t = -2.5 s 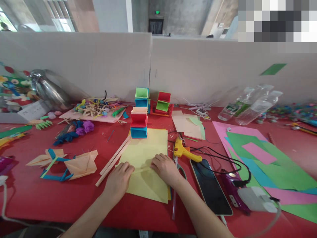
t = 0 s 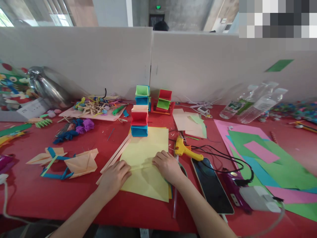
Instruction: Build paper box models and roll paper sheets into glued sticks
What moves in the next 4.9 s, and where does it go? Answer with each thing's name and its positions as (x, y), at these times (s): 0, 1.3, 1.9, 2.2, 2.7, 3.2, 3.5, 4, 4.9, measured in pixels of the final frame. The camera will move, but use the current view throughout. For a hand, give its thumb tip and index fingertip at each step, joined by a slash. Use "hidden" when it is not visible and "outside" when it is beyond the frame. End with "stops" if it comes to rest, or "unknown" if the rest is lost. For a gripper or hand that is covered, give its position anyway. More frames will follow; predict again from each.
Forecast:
rolled yellow paper tube: (142, 167) (140, 164) (140, 161) (140, 160) (139, 158) (139, 158) (147, 159) (164, 151) (166, 146)
left hand: (129, 170)/(130, 172) (129, 166)/(129, 167) (127, 164)/(129, 162) (127, 164)/(127, 166) (124, 163)/(129, 161) (126, 161)/(128, 162) (138, 164)/(142, 161) (159, 155)/(158, 159) (162, 157)/(161, 158)
right hand: (154, 161)/(154, 164) (152, 161)/(153, 161) (153, 159)/(152, 158) (154, 157)/(153, 158) (152, 157)/(151, 157) (150, 155)/(151, 155) (156, 157)/(155, 158) (174, 142)/(169, 138) (164, 146)/(164, 143)

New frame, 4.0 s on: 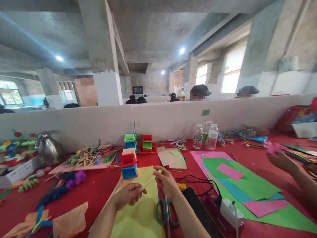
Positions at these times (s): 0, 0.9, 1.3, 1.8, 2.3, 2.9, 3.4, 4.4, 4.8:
rolled yellow paper tube: (148, 182) (149, 178) (148, 181) (135, 180) (129, 179) (128, 187) (127, 192) stops
left hand: (143, 186)/(145, 195) (147, 189)/(148, 193) (141, 190)/(146, 191) (132, 177)/(135, 176) (125, 173)/(127, 174) (122, 173)/(123, 178) (116, 172)/(116, 187) (113, 172)/(116, 187) (112, 172)/(116, 186)
right hand: (152, 171)/(151, 170) (146, 176)/(148, 176) (149, 174)/(150, 175) (143, 177)/(145, 178) (140, 179)/(141, 181) (134, 187)/(135, 198) (132, 192)/(133, 206) (130, 196)/(133, 202) (130, 198)/(134, 203)

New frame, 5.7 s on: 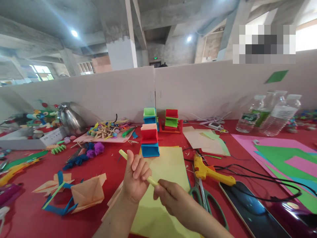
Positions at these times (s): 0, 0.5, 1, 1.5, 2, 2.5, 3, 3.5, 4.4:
rolled yellow paper tube: (148, 178) (147, 175) (149, 180) (147, 178) (146, 176) (154, 163) (142, 166) (155, 175) (161, 178)
yellow hot glue gun: (206, 171) (206, 171) (206, 171) (206, 171) (206, 171) (206, 171) (206, 171) (204, 171) (203, 159)
left hand: (130, 151)/(133, 170) (129, 151)/(135, 166) (130, 151)/(134, 172) (128, 150)/(133, 170) (128, 151)/(136, 165) (152, 157)/(156, 154) (138, 149)/(142, 147) (156, 159)/(163, 157) (164, 162)/(166, 165)
right hand: (155, 185)/(158, 198) (156, 185)/(159, 188) (154, 184)/(154, 197) (154, 184)/(154, 196) (156, 185)/(159, 191) (163, 173)/(161, 189) (163, 171)/(158, 180) (220, 179)/(209, 169) (199, 167)/(189, 167)

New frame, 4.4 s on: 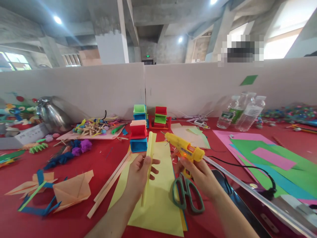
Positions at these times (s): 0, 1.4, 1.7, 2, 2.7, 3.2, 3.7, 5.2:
rolled yellow paper tube: (148, 169) (149, 167) (148, 166) (146, 164) (141, 161) (137, 157) (132, 155) (117, 148)
yellow hot glue gun: (185, 150) (183, 156) (179, 157) (176, 161) (169, 166) (165, 171) (162, 176) (158, 184)
left hand: (150, 154)/(153, 157) (153, 156)/(156, 157) (151, 155)/(154, 155) (148, 153)/(151, 151) (143, 150)/(146, 149) (137, 146)/(141, 146) (130, 144)/(136, 143) (111, 139)/(116, 138)
right hand: (181, 157)/(174, 158) (175, 161)/(179, 177) (172, 163)/(178, 179) (169, 167)/(175, 180) (163, 173)/(168, 183) (160, 178)/(168, 190) (157, 183)/(165, 193) (157, 192)/(164, 199)

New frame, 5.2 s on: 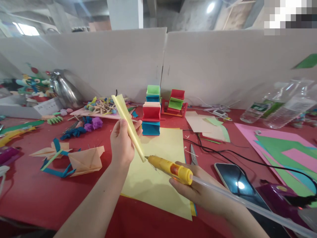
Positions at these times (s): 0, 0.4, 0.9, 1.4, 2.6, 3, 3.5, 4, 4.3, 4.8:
rolled yellow paper tube: (130, 128) (124, 126) (148, 141) (148, 141) (162, 144) (157, 160) (154, 167) (154, 168) stops
yellow hot glue gun: (173, 171) (187, 156) (205, 154) (208, 157) stops
left hand: (125, 118)/(130, 118) (120, 117)/(126, 115) (148, 126)/(150, 126) (142, 130)/(145, 130) (127, 130)/(119, 123) (150, 166)/(148, 160) (144, 172)/(143, 170) (139, 171)/(139, 173) (136, 172)/(139, 176) (133, 171)/(136, 176)
right hand: (172, 179)/(179, 186) (183, 163)/(186, 169) (210, 159)/(210, 150) (154, 161)/(160, 149) (173, 157)/(172, 146) (171, 160)/(168, 156) (167, 172)/(165, 171) (168, 174)/(169, 172) (165, 172)/(169, 176) (165, 175)/(167, 175)

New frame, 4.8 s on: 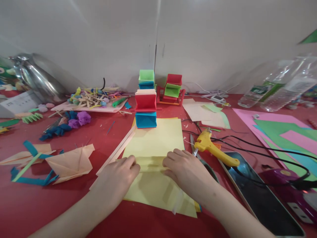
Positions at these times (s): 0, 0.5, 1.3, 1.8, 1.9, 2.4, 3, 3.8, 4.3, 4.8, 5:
left hand: (129, 170)/(133, 174) (133, 168)/(132, 171) (136, 176)/(133, 180) (135, 176)/(133, 180) (135, 175)/(133, 179) (135, 175)/(133, 178) (135, 175)/(131, 177) (135, 172)/(130, 175) (134, 170)/(129, 173) (134, 165)/(131, 170) (133, 166)/(131, 169)
right hand: (165, 170)/(168, 170) (164, 168)/(164, 167) (165, 168)/(166, 173) (162, 175)/(164, 171) (161, 174)/(163, 170) (162, 171)/(163, 170) (162, 170)/(166, 171) (161, 169)/(165, 169) (162, 165)/(164, 165) (161, 162)/(164, 166) (161, 160)/(163, 162)

